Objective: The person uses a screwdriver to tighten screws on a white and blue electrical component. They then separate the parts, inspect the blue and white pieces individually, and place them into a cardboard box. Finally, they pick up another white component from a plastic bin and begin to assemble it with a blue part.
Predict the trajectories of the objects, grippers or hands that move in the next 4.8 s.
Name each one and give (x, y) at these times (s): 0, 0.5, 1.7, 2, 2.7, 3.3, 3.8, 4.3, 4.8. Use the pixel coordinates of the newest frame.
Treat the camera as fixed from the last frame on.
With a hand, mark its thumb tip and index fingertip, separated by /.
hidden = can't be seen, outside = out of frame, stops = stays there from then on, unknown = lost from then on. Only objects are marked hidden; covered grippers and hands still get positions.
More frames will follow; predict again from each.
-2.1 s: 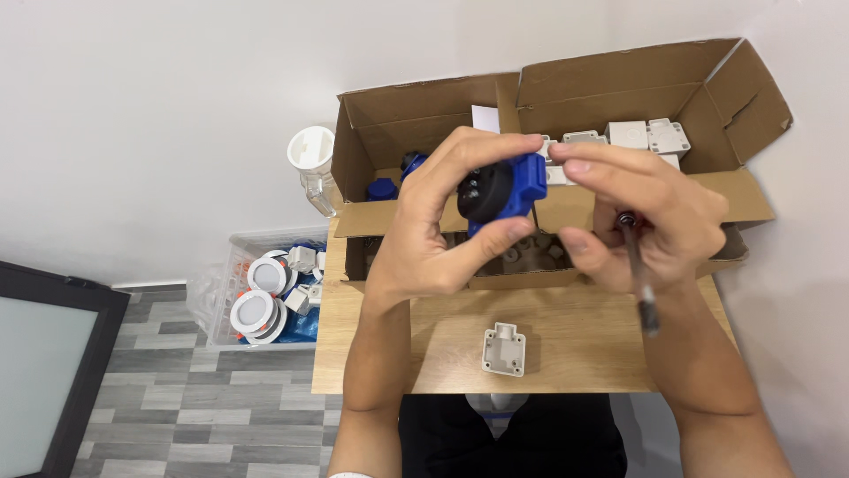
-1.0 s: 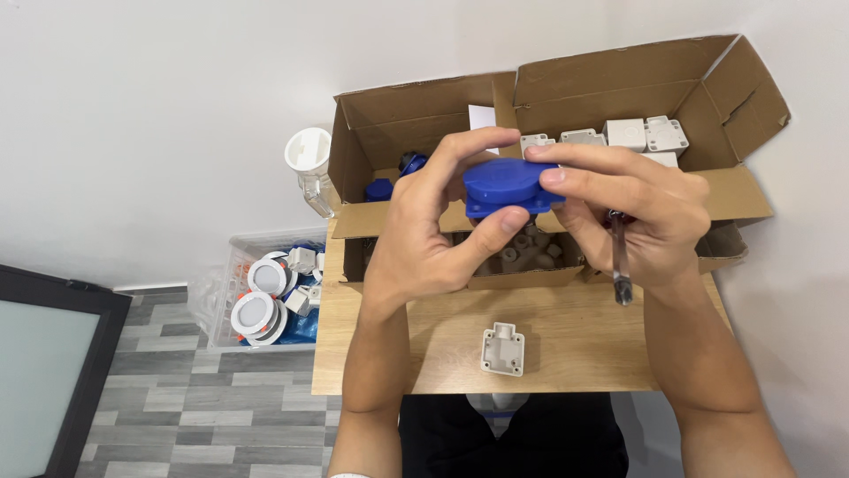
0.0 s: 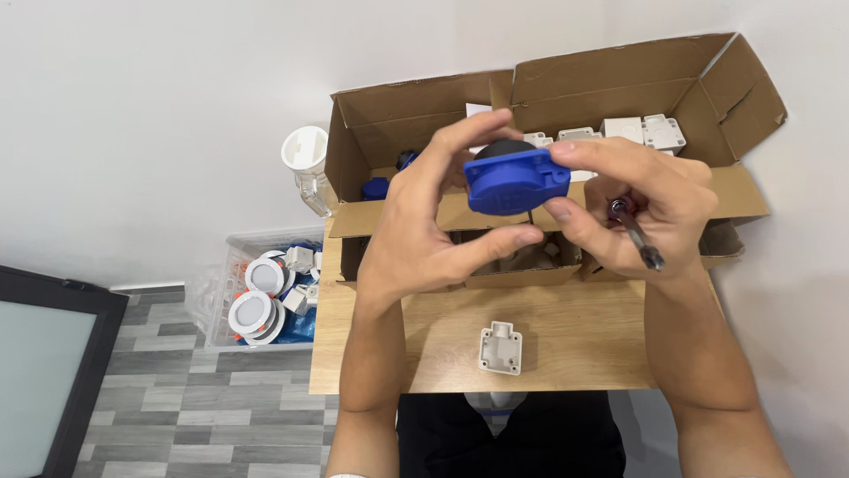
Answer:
blue socket cover with black insert: (515, 179) (510, 176) (519, 177) (526, 183) (514, 181) (510, 181) (509, 181) (476, 162) (406, 121)
orange-handled screwdriver: (629, 223) (633, 223) (636, 209) (653, 215) (632, 233) (626, 232) (628, 227) (620, 219) (563, 296)
left hand: (536, 233)/(509, 121) (505, 201)/(502, 132) (524, 217)/(517, 165) (527, 231)/(506, 130) (504, 204)/(510, 149) (514, 215)/(502, 148) (516, 213)/(504, 147) (484, 193)/(479, 102) (415, 143)/(412, 93)
right hand: (552, 193)/(566, 153) (550, 199)/(561, 171) (559, 179)/(568, 138) (571, 179)/(581, 151) (557, 184)/(556, 186) (552, 174)/(550, 193) (561, 164)/(548, 190) (542, 180)/(553, 168) (496, 382)/(473, 335)

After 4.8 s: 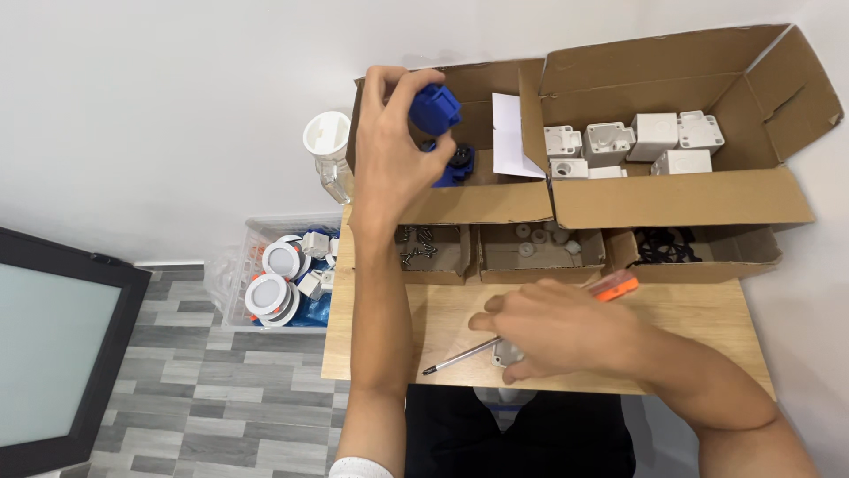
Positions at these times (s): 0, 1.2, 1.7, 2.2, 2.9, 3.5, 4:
blue socket cover with black insert: (434, 110) (409, 155) stops
white plastic housing: (508, 352) (521, 270) (566, 215) (570, 202) (575, 204) stops
orange-handled screwdriver: (584, 297) (562, 268) (640, 236) (662, 227) (684, 209) stops
left hand: (440, 134)/(440, 81) (440, 115)/(433, 88) (551, 235)/(559, 142) (547, 233)/(555, 148) (542, 246)/(544, 151) (541, 251)/(544, 151) (544, 257)/(544, 155)
right hand: (510, 381)/(489, 331) (541, 312)/(518, 241) (558, 246)/(584, 172) (569, 263)/(605, 153) (606, 215)/(599, 162) (609, 217)/(597, 165) (614, 217)/(600, 166)

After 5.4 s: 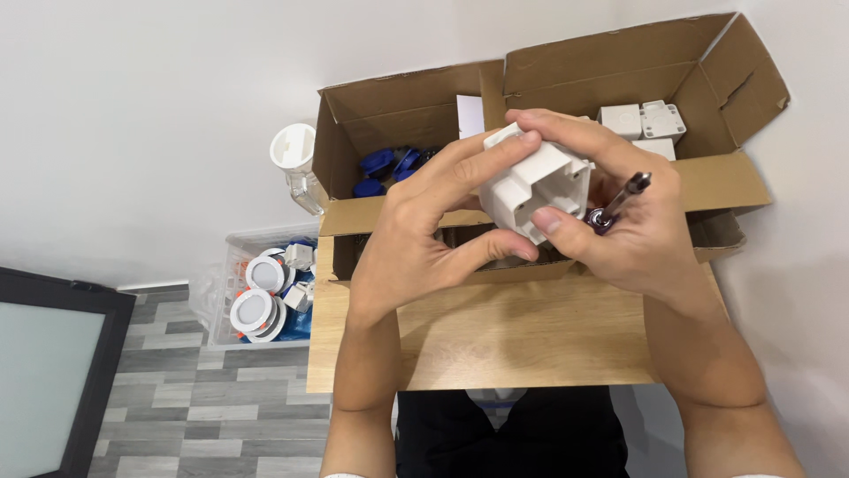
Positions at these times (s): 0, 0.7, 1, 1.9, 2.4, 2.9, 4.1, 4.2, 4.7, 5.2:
orange-handled screwdriver: (612, 208) (615, 204) (618, 200) (616, 200) (619, 201) (615, 199) (600, 188) (599, 191) (603, 192) (601, 200)
left hand: (541, 245)/(530, 147) (552, 247)/(549, 160) (550, 246)/(543, 158) (545, 242)/(545, 158) (543, 243)/(541, 159) (544, 242)/(543, 159) (543, 240)/(544, 166) stops
right hand: (535, 208)/(533, 121) (535, 197)/(523, 149) (539, 210)/(526, 141) (534, 210)/(522, 151) (533, 210)/(521, 148) (532, 209)/(523, 146) (535, 214)/(517, 153) (533, 216)/(518, 150) (534, 210)/(516, 152) (536, 215)/(517, 143)

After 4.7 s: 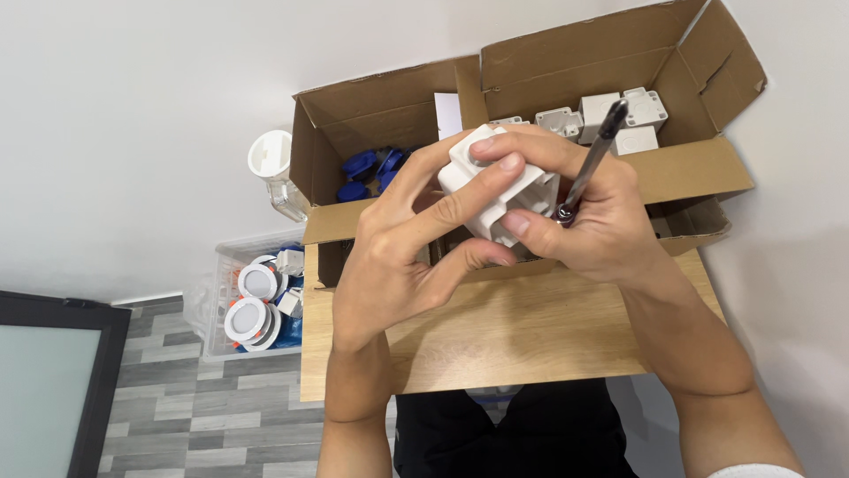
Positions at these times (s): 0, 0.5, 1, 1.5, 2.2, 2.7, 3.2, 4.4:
white plastic housing: (497, 186) (499, 192) (490, 177) (487, 173) (485, 171) (485, 171) (489, 175) (492, 207)
orange-handled screwdriver: (577, 190) (574, 199) (550, 183) (545, 181) (542, 180) (539, 179) (529, 175) (694, 245)
left hand: (517, 244)/(513, 170) (519, 249)/(510, 167) (519, 231)/(512, 163) (517, 226)/(513, 161) (514, 227)/(509, 157) (513, 227)/(507, 157) (506, 227)/(498, 159) (492, 260)/(455, 153)
right hand: (509, 211)/(487, 153) (509, 217)/(486, 144) (506, 210)/(480, 148) (503, 208)/(479, 155) (501, 203)/(481, 154) (500, 202)/(481, 156) (505, 206)/(472, 142) (584, 205)/(569, 170)

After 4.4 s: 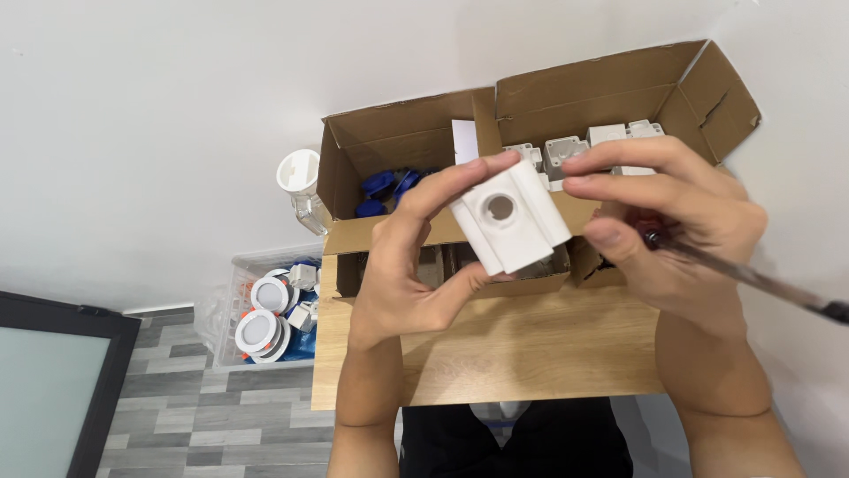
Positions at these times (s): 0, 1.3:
white plastic housing: (511, 215) (524, 228)
orange-handled screwdriver: (690, 254) (622, 289)
left hand: (509, 263)/(480, 168) (502, 272)/(494, 154)
right hand: (592, 217)/(578, 187) (522, 274)/(565, 204)

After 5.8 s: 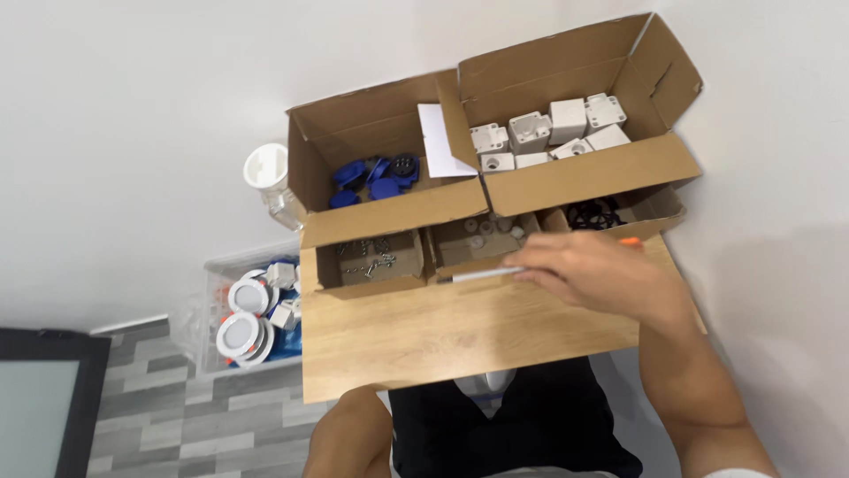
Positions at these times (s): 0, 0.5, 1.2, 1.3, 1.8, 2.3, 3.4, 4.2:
orange-handled screwdriver: (544, 263) (528, 300) (554, 290) (556, 291) (558, 292) stops
assembled white and blue socket: hidden (293, 318) (293, 318) (291, 309) (302, 304) (292, 302) (468, 348) (481, 341)
right hand: (517, 274)/(509, 272) (512, 312)/(489, 300) (523, 286)/(517, 282) (526, 285)/(519, 282) (534, 281)/(524, 284) (516, 289)/(516, 277) (473, 375)/(468, 325) (480, 360)/(482, 320)

